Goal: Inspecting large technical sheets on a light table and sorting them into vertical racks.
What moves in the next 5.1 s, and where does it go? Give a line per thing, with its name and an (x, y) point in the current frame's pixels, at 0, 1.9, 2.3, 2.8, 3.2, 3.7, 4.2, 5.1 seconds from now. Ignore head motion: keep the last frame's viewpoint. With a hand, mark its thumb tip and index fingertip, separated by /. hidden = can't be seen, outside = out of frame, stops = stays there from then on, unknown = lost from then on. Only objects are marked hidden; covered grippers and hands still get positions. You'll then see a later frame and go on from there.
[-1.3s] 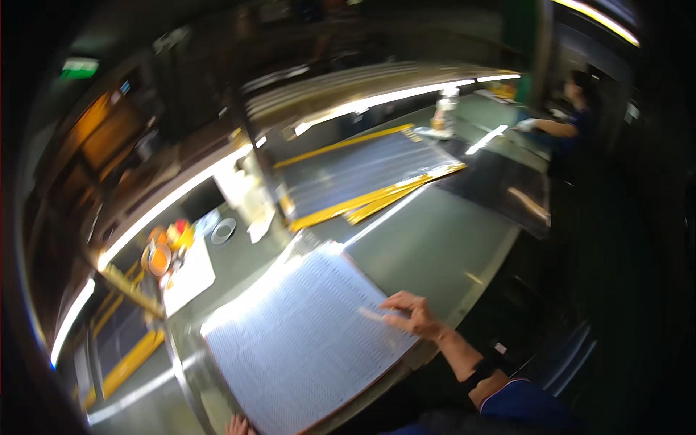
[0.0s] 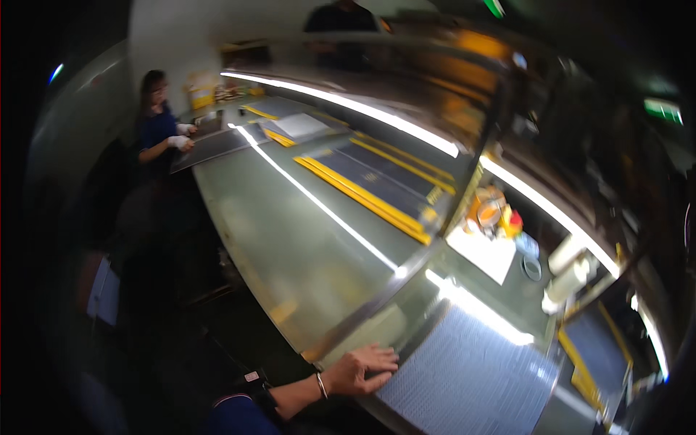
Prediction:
left hand: (385, 377)/(395, 369) (376, 386)/(406, 367) (373, 381)/(405, 366) (363, 386)/(390, 368) (362, 388)/(385, 367) (365, 384)/(388, 366) (372, 386)/(391, 365) (449, 286)/(453, 276)
right hand: outside (537, 433)/(546, 423) (537, 432)/(545, 422) (559, 387)/(568, 370) (550, 367)/(553, 356) (549, 367)/(550, 358) (547, 369)/(556, 360) outside/(533, 430)

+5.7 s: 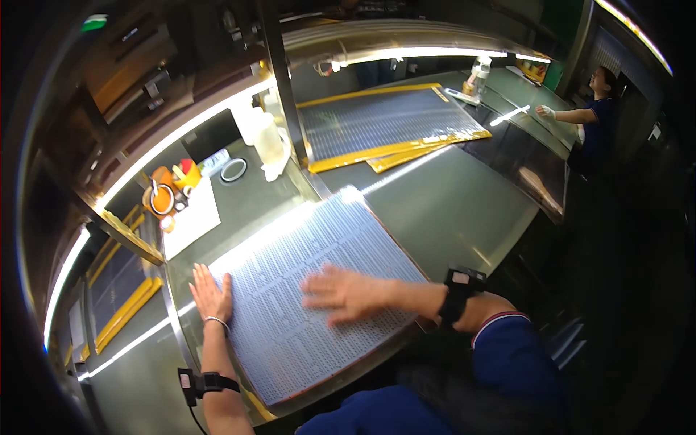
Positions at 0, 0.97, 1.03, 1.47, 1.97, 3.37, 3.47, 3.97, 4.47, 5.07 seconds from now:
patterned circuit sheet: (310, 294) (316, 274) (316, 274) (316, 274) (319, 317) (44, 239) (45, 243) (49, 247) (58, 337) (170, 424)
patterned circuit sheet: hidden hidden hidden hidden hidden hidden hidden hidden (49, 234) (90, 309)
large pale sheet with markings: hidden hidden hidden hidden hidden hidden hidden (55, 253) (84, 352) outside
left hand: (225, 275)/(200, 266) (271, 385)/(248, 366) (273, 389)/(250, 366) (268, 399)/(258, 378) (280, 414)/(280, 396) (58, 262)/(44, 244) (59, 273)/(45, 250) (55, 264)/(56, 262) (108, 403)/(90, 379) outside

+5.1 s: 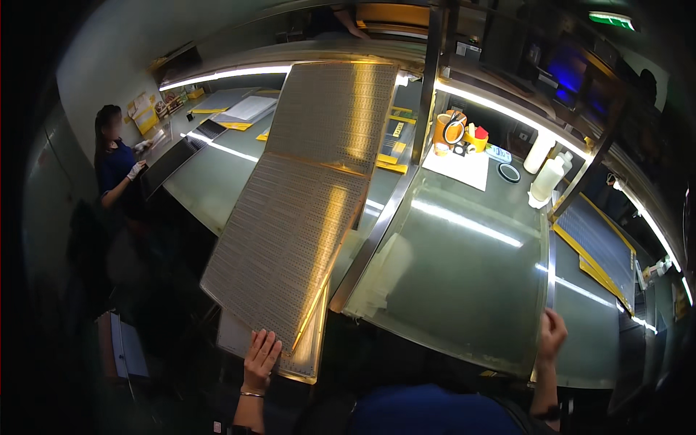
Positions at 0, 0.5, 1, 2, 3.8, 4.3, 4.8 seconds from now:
patterned circuit sheet: (285, 245) (237, 250) (237, 245) (239, 214) (276, 241) (280, 227) hidden
patterned circuit sheet: (335, 120) (328, 138) (393, 250) (282, 246) (284, 232) (324, 236) hidden
large pale sheet with markings: (277, 326) (260, 297) (305, 269) (285, 307) (129, 342) (269, 251) (325, 197)
left hand: (276, 354)/(280, 344) (243, 341)/(238, 335) (258, 316)/(259, 306) (214, 294)/(222, 292) outside (234, 323)/(220, 318) (303, 285)/(294, 270)
right hand: (543, 314)/(543, 308) (349, 189)/(353, 191) (455, 269)/(449, 264) (347, 271)/(344, 266) (311, 257)/(311, 258) (485, 290)/(482, 278) (550, 386)/(553, 376)

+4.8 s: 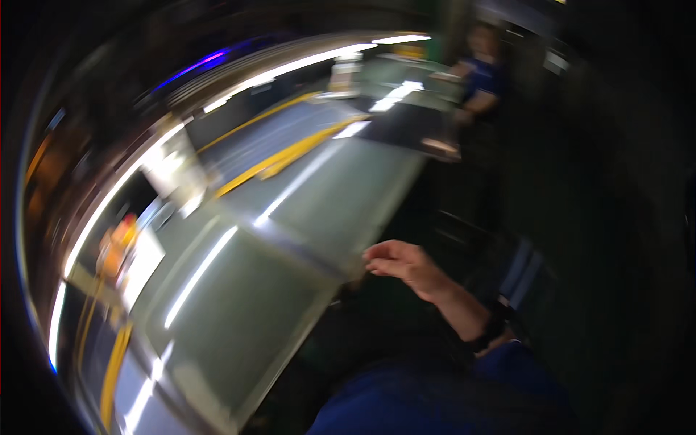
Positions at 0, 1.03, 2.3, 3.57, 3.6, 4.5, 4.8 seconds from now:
metal rack with a few panels: (520, 277) (520, 277) (514, 303) (532, 305) (534, 306) (554, 350) (549, 364)
left hand: outside (283, 332)/(266, 317) (311, 329)/(294, 318) (321, 335)/(304, 327) (321, 335)/(304, 327) (322, 315)/(308, 310) (320, 320)/(306, 316)
right hand: (378, 264)/(369, 254) (446, 311)/(445, 305) (471, 281)/(473, 281) (522, 299)/(514, 301) (526, 300)/(517, 303) (576, 364)/(569, 365) (568, 372)/(559, 375)

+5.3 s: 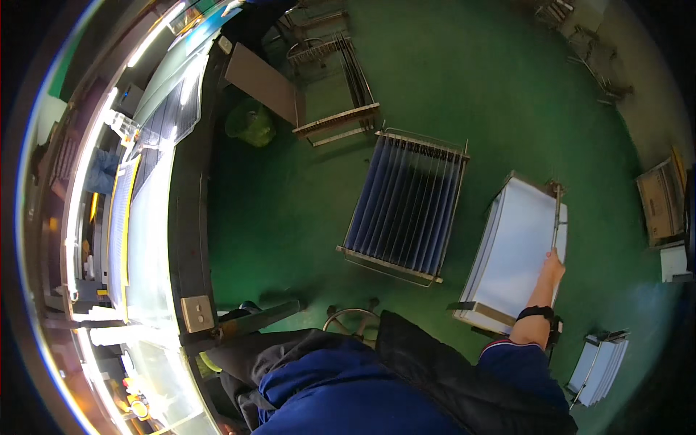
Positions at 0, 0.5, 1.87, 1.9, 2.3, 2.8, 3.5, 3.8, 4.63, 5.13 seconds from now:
metal rack with a few panels: (515, 256) (534, 227) (455, 214) (455, 214) (455, 214) (455, 214) hidden hidden hidden hidden
metal rack full of blue panels: (406, 207) (406, 207) (387, 198) (388, 198) (370, 202) (370, 202) hidden hidden hidden hidden
plain light blue panel: hidden hidden hidden hidden hidden hidden (333, 129) (113, 144) (182, 396) (178, 394)
left hand: (225, 388)/(222, 388) (221, 400)/(219, 401) (239, 430)/(241, 434) (239, 430)/(241, 434) (239, 428)/(242, 433) outside outside/(245, 434) (262, 433)/(261, 423) outside outside
right hand: (553, 247)/(546, 255) (534, 229)/(534, 230) (340, 276)/(356, 265) (341, 275)/(357, 265) (326, 315)/(340, 301) (363, 233)/(373, 225) (362, 106)/(366, 106) (129, 113)/(143, 120) (184, 381)/(191, 385) (184, 379)/(189, 385)

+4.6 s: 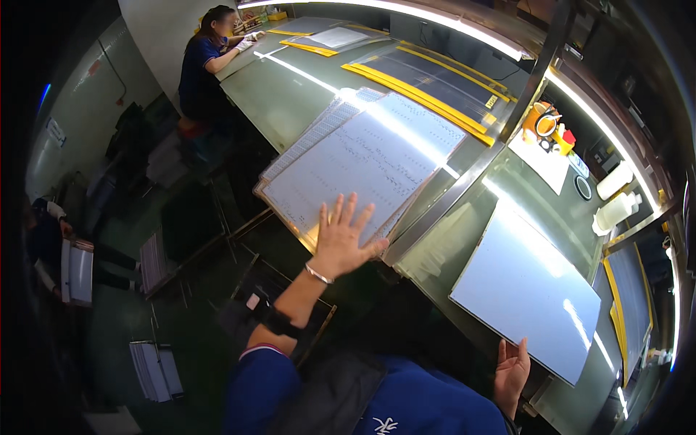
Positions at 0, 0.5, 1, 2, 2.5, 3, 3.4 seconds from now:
large pale sheet with markings: (364, 169) (378, 182) (393, 189) (429, 189) (378, 181) (358, 196) (354, 199)
plain light blue panel: (527, 288) (533, 285) (537, 296) (548, 310) (602, 334) (557, 296) (511, 262)
left hand: (382, 243)/(368, 204) (392, 267)/(383, 230) (393, 280)/(395, 249) (434, 294)/(443, 276) (369, 289)/(365, 260) (372, 298)/(366, 275) (369, 299)/(364, 280)
right hand: (528, 340)/(519, 336) (529, 340)/(522, 333) (525, 341)/(515, 334) (518, 337)/(507, 328) (610, 382)/(611, 373) unknown

